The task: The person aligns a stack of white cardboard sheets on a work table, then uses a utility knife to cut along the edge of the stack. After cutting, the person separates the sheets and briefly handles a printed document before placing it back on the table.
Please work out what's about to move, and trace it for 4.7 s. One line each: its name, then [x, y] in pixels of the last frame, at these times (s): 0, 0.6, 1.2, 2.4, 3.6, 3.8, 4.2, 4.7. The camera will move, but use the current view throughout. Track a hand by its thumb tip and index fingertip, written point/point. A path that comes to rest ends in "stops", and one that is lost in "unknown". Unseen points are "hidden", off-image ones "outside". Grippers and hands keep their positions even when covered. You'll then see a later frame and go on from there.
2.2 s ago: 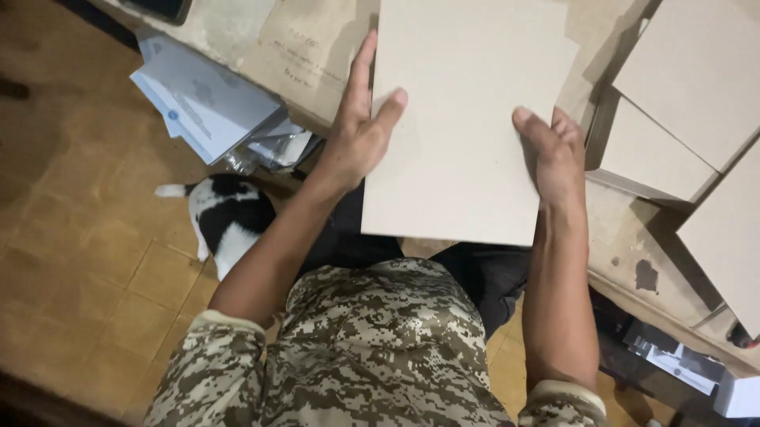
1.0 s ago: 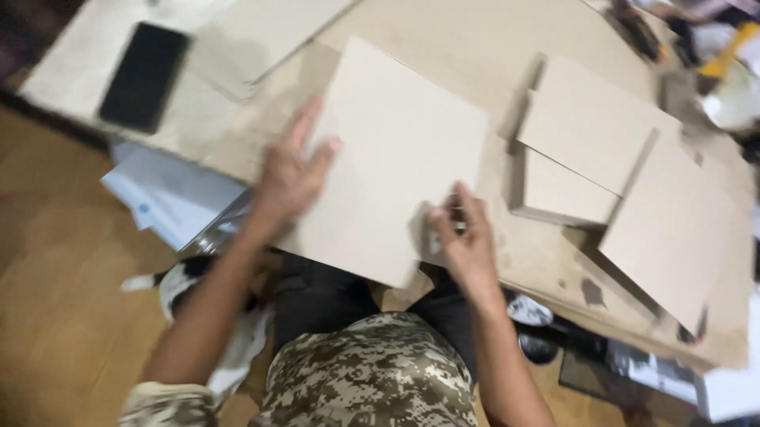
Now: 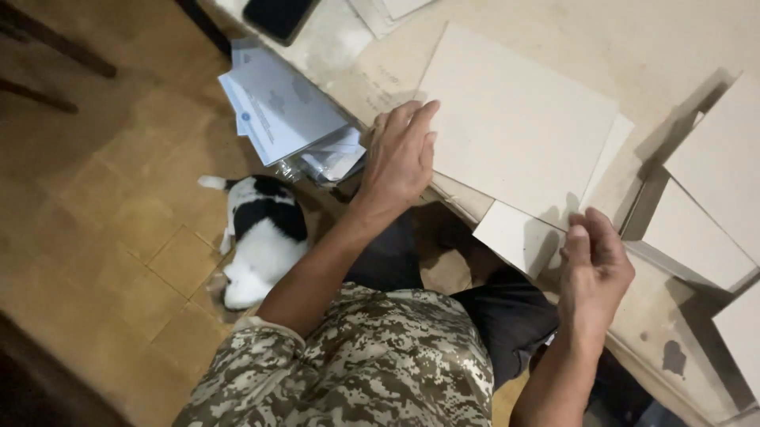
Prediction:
top plain cardboard sheet: [517, 125] [506, 141] [496, 149] [496, 149] hidden hidden hidden hidden
printed document with blue border: [283, 104] [283, 104] [289, 100] hidden [501, 142] [494, 140] [489, 140] [499, 138]
left hand: [432, 133]/[435, 104] [404, 141]/[411, 111] [258, 137]/[259, 148] unknown
right hand: [580, 228]/[588, 212] [583, 245]/[597, 234] [595, 267]/[603, 258] [483, 230]/[471, 169] [585, 170]/[599, 145] [579, 170]/[596, 148] [574, 169]/[594, 151] [594, 171]/[595, 166]

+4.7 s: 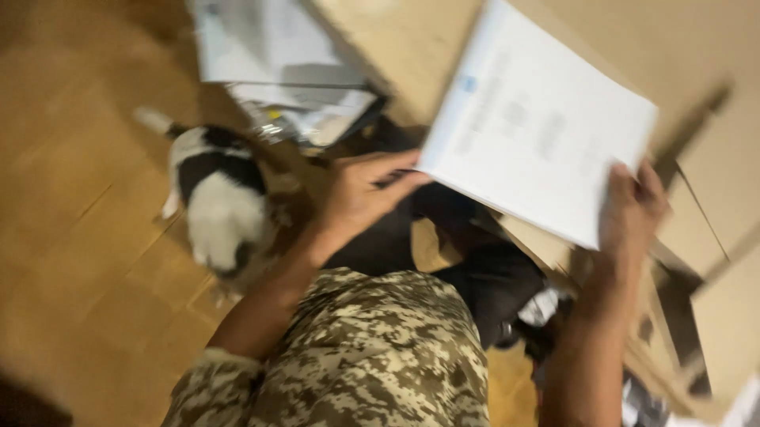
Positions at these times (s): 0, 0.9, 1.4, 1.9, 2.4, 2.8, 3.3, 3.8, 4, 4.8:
printed document with blue border: [537, 123] [528, 125] [576, 146] [569, 143] [563, 141] [517, 124] [571, 143] stops
left hand: [424, 178]/[422, 151] [427, 176]/[417, 146] [422, 178]/[413, 144] [417, 177]/[412, 143] [414, 174]/[404, 139] [413, 172]/[407, 141] [420, 176]/[414, 146] [411, 174]/[402, 143] [407, 173]/[398, 144] [416, 173]/[406, 140]
right hand: [619, 166]/[617, 159] [615, 264]/[617, 241] [592, 251]/[627, 245] [582, 249]/[615, 239] [580, 251]/[613, 241] [597, 263]/[642, 252] [576, 251]/[626, 241] [578, 252]/[624, 243] [579, 253]/[621, 240] [583, 251]/[612, 236]

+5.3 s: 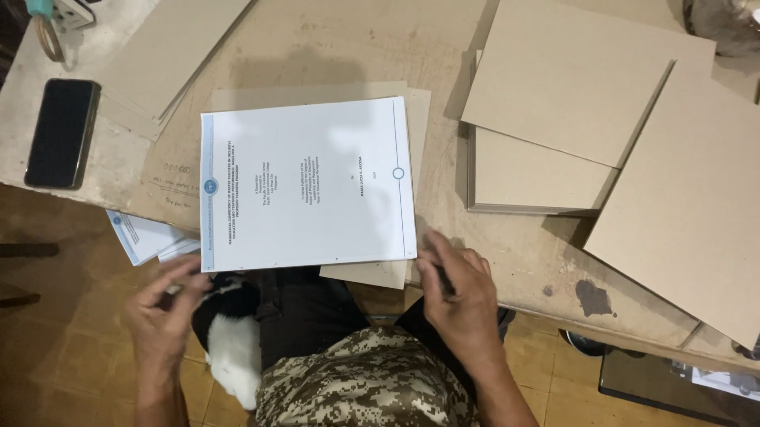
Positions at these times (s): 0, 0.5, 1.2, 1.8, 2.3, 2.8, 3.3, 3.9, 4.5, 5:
left hand: [204, 274]/[195, 254] [217, 187]/[207, 178] [218, 190]/[207, 176] [212, 215]/[207, 206] [235, 278]/[207, 242] [236, 277]/[208, 243] [232, 278]/[204, 244] [234, 275]/[206, 244] stops
right hand: [420, 264]/[429, 229] [404, 207]/[424, 171] [405, 210]/[418, 178] [424, 268]/[432, 227] [417, 261]/[434, 234] [417, 262]/[434, 234] [417, 261]/[431, 231] [416, 263]/[427, 231] [417, 264]/[429, 232] [435, 258]/[446, 227]

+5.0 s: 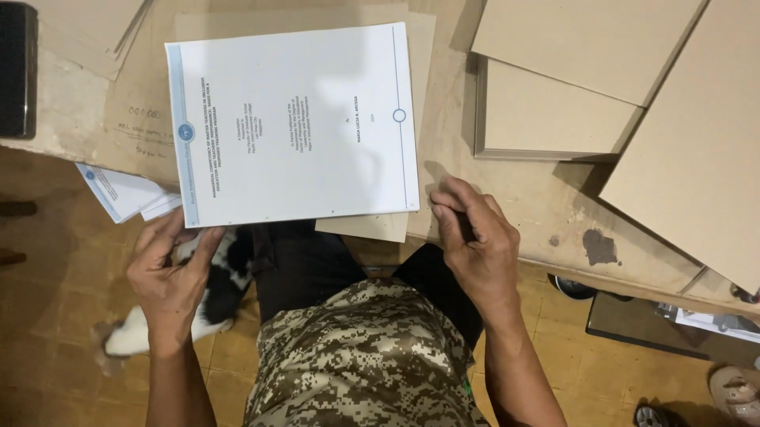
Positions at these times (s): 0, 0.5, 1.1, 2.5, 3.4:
printed document with blue border: [294, 126] [281, 131] [264, 125] [299, 136] [291, 135]
left hand: [217, 229]/[181, 201] [215, 228]/[179, 210] [199, 228]/[182, 212] [230, 251]/[198, 222] [226, 249]/[209, 232]
right hand: [434, 211]/[447, 178] [408, 214]/[421, 183] [394, 185]/[426, 166] [419, 201]/[444, 191] [414, 208]/[432, 189]

